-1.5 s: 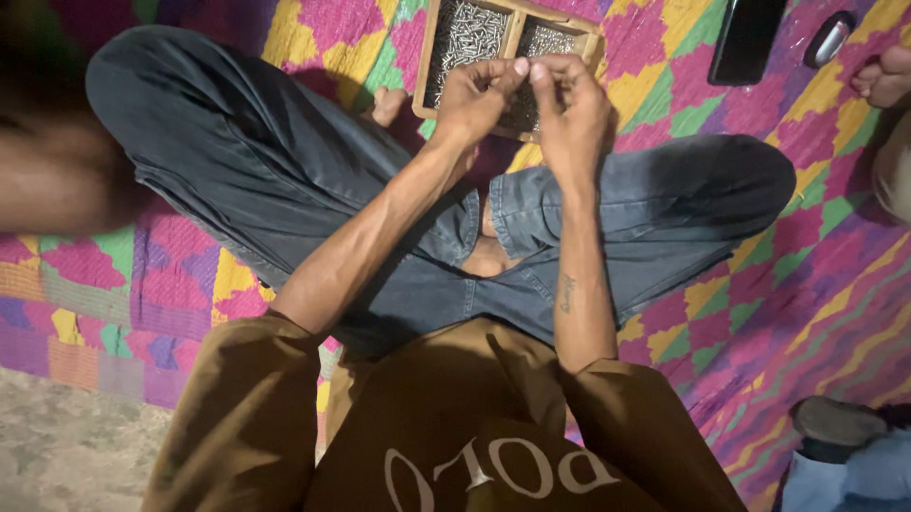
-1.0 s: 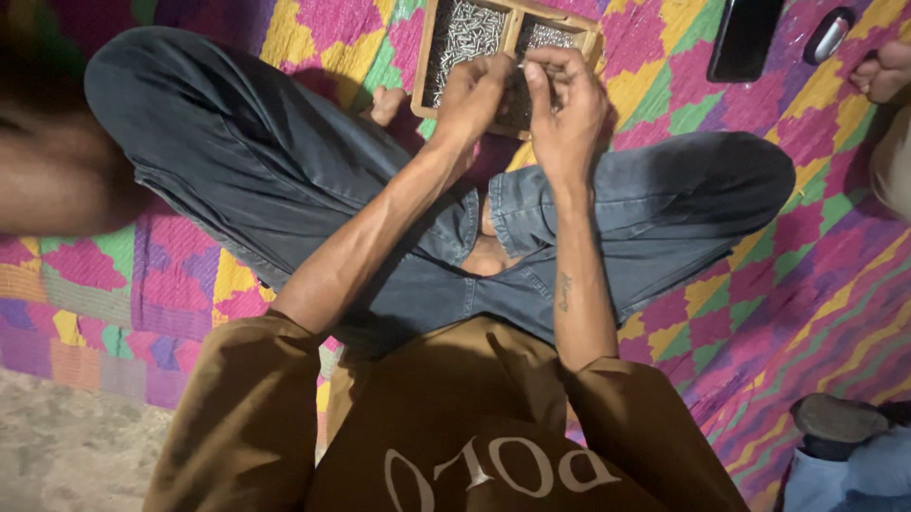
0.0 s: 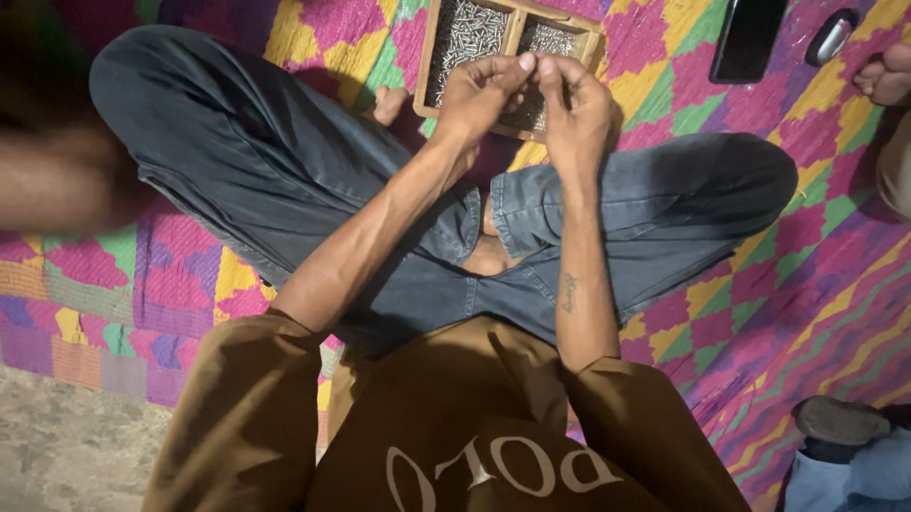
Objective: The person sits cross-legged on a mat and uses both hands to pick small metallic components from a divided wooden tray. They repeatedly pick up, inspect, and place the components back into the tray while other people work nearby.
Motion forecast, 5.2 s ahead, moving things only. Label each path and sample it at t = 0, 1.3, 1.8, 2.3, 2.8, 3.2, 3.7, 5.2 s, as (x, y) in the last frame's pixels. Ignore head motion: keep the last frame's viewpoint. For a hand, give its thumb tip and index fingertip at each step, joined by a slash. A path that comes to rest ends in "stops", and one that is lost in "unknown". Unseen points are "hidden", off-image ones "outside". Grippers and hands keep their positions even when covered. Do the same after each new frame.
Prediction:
left hand: (528, 62)/(532, 73) (461, 30)/(504, 57) (525, 59)/(528, 82) (526, 61)/(534, 79) (525, 62)/(529, 83) (504, 51)/(515, 74) (476, 29)/(508, 57) (478, 32)/(501, 65)
right hand: (544, 64)/(539, 57) (502, 95)/(501, 77) (540, 65)/(540, 55) (539, 65)/(535, 56) (546, 86)/(562, 53) (546, 61)/(546, 49) (509, 89)/(507, 70) (543, 62)/(543, 53)

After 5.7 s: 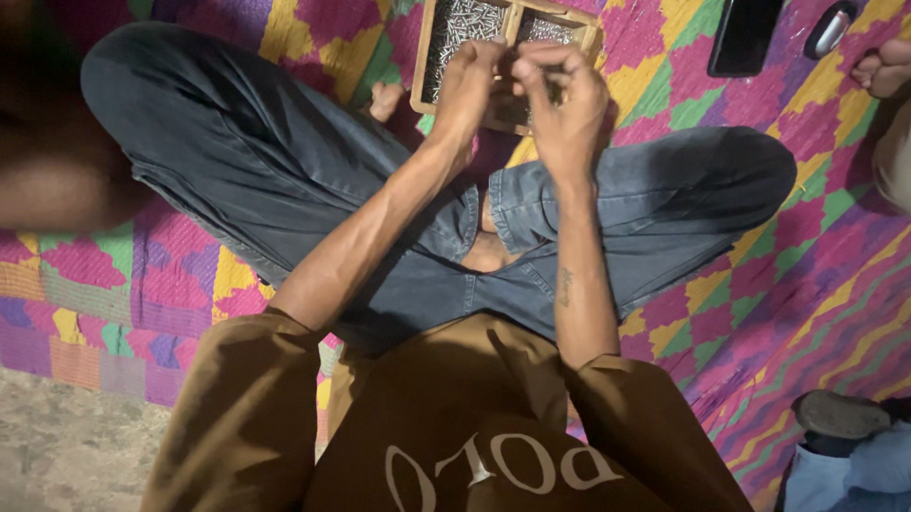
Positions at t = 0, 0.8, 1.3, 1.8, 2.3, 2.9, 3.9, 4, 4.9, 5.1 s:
small bunch of metal pieces: hidden hidden (573, 80) hidden hidden hidden hidden hidden outside outside
left hand: (492, 45)/(502, 57) (519, 59)/(526, 76) (523, 61)/(527, 76) (506, 49)/(519, 80) (500, 46)/(502, 88) (451, 44)/(484, 75) (497, 59)/(456, 48) (493, 61)/(459, 60) (504, 66)/(469, 46) (505, 63)/(471, 45)
right hand: (522, 65)/(530, 62) (531, 77)/(543, 50) (537, 74)/(557, 62) (518, 76)/(524, 69) (513, 90)/(516, 78) (514, 79)/(514, 63) outside outside outside outside

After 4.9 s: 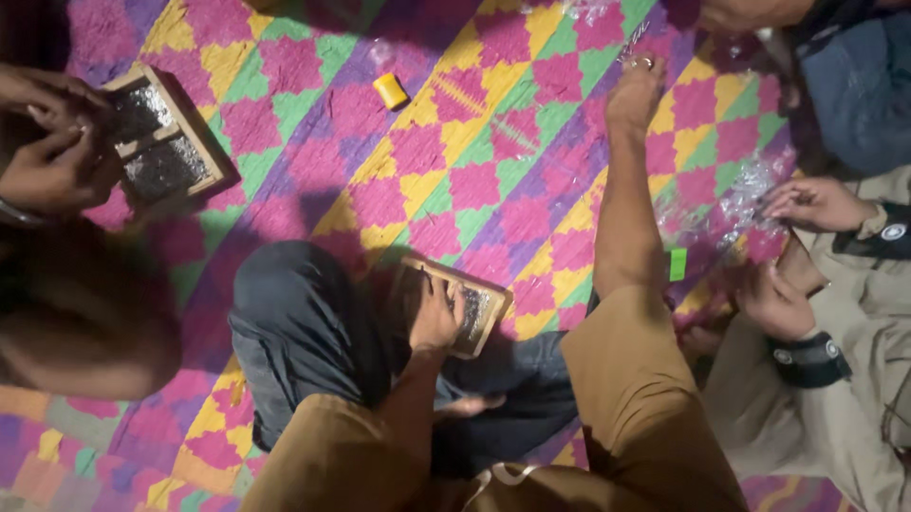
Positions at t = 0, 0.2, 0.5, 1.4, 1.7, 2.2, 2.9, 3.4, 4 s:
handful of small metal pins: hidden hidden (627, 207) (458, 365) (457, 364) (457, 370) (470, 344) (458, 355) (443, 319)
small bunch of metal pieces: (633, 43) (630, 79) stops
left hand: (461, 289)/(440, 269) (462, 289)/(441, 271) (466, 289)/(445, 277) (462, 327)/(482, 334) (462, 320)/(482, 326) (463, 327)/(480, 335) (482, 346)/(482, 346) (464, 343)/(462, 355) (467, 314)/(463, 324)
right hand: (633, 72)/(636, 56) (640, 86)/(641, 77) (654, 201)/(648, 192) (504, 374)/(484, 356) (478, 394)/(469, 382) (457, 394)/(463, 390) (490, 370)/(493, 363) (471, 366)/(477, 361) (519, 332)/(498, 327)

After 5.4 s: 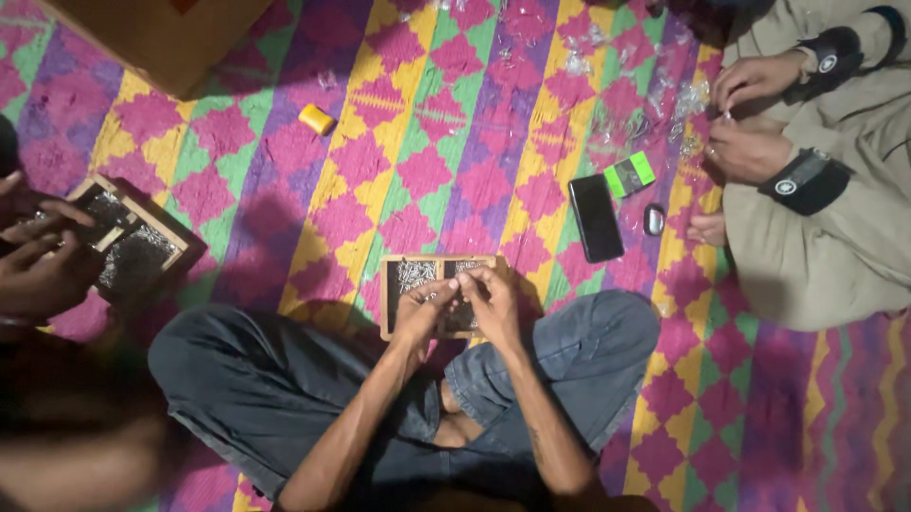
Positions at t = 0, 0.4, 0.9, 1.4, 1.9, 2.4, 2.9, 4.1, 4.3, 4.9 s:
left hand: (453, 284)/(457, 288) (442, 287)/(450, 290) (438, 284)/(454, 294) (422, 285)/(440, 282) (451, 285)/(454, 285) (448, 283)/(450, 290) (451, 285)/(456, 289) (415, 277)/(429, 293) (418, 282)/(438, 290) (449, 289)/(461, 287)
right hand: (463, 279)/(461, 281) (466, 283)/(462, 277) (457, 287)/(457, 279) (434, 299)/(433, 290) (476, 270)/(471, 269) (464, 291)/(465, 279) (461, 282)/(461, 277) (458, 288)/(459, 281) (445, 307)/(442, 287) (460, 283)/(455, 278)

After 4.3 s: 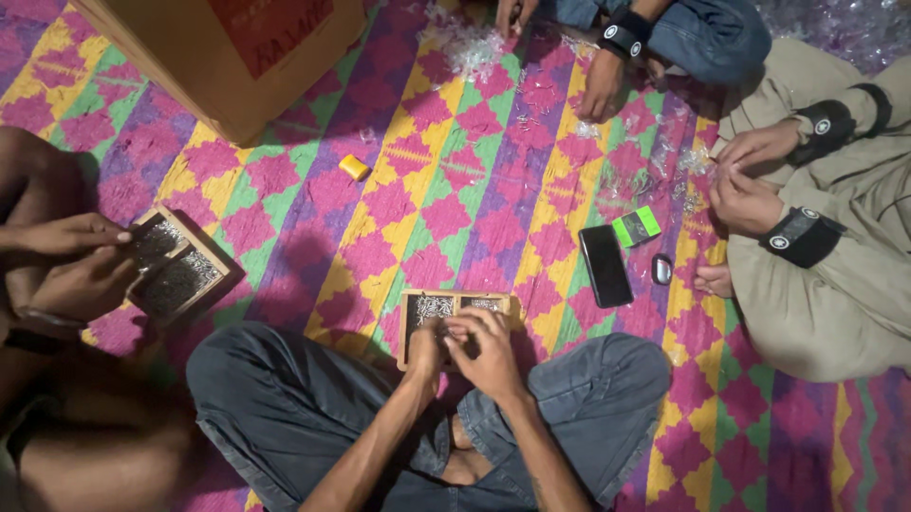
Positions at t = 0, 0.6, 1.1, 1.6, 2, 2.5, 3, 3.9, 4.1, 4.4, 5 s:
left hand: (432, 319)/(451, 328) (462, 327)/(473, 325) (459, 322)/(467, 332) (458, 324)/(467, 331) (436, 320)/(449, 333) (446, 322)/(465, 321) (463, 318)/(470, 317) (455, 320)/(461, 325) (457, 317)/(464, 323) (457, 317)/(465, 323) (447, 321)/(466, 325)
right hand: (458, 343)/(455, 323) (473, 321)/(467, 317) (469, 326)/(470, 317) (470, 324)/(469, 319) (469, 324)/(468, 316) (454, 336)/(457, 328) (480, 314)/(475, 310) (465, 325)/(467, 315) (466, 321)/(468, 314) (464, 319)/(468, 312) (461, 326)/(460, 320)

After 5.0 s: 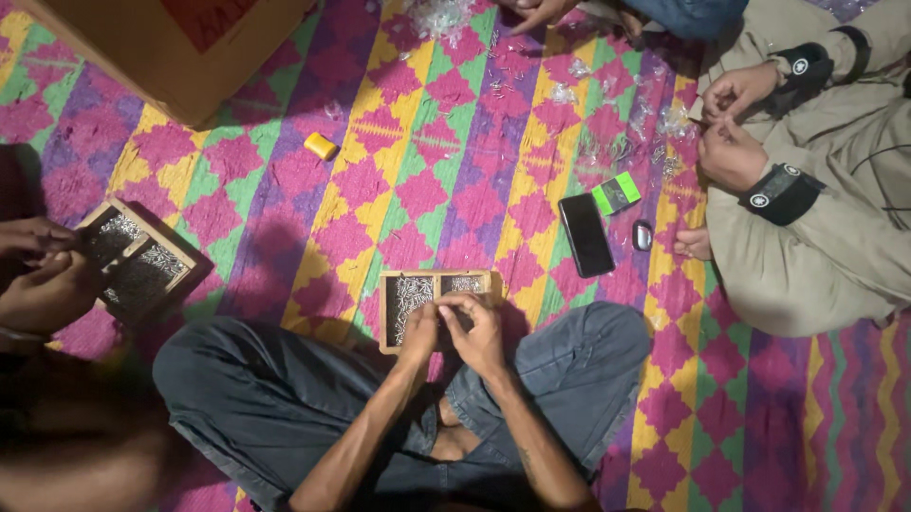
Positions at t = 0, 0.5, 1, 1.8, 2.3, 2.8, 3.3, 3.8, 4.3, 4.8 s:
handful of small metal pins: hidden hidden (420, 322) (430, 306) (427, 303) (424, 307) hidden hidden hidden hidden
left hand: (431, 302)/(451, 306) (431, 304)/(444, 307) (409, 302)/(423, 307) (430, 290)/(438, 292) (440, 293)/(449, 299) (439, 293)/(445, 303) (434, 294)/(442, 311) (439, 294)/(451, 303) (439, 294)/(447, 304) (431, 296)/(445, 305)
right hand: (444, 308)/(443, 301) (444, 305)/(443, 298) (439, 307)/(443, 295) (471, 283)/(471, 277) (454, 292)/(453, 289) (522, 273)/(543, 259) (471, 283)/(469, 270) (451, 294)/(452, 274) (464, 288)/(463, 283) (445, 299)/(443, 293)

